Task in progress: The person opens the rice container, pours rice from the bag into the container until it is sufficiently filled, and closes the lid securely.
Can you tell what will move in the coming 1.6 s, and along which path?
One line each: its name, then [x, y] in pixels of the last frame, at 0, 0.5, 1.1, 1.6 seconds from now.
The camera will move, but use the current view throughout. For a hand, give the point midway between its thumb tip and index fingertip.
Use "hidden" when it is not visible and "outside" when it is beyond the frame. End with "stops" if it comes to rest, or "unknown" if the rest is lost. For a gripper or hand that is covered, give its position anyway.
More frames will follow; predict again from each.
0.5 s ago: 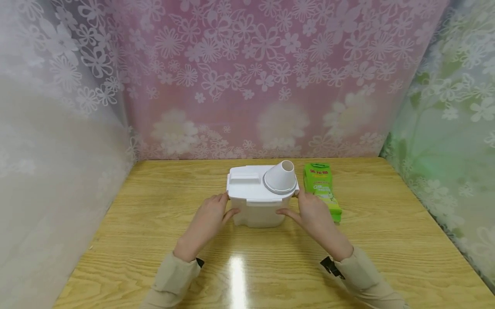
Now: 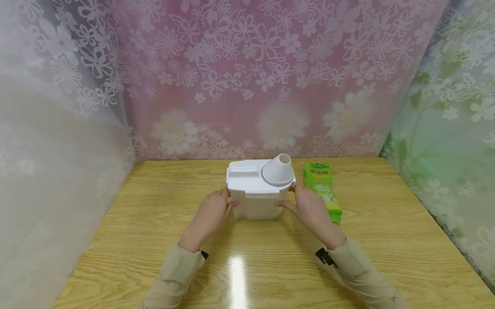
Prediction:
white plastic rice container with spout lid: [259, 189] [258, 182] [257, 174] [256, 170]
left hand: [239, 201] [239, 194] [240, 183] [240, 178]
right hand: [287, 195] [286, 188] [282, 179] [281, 174]

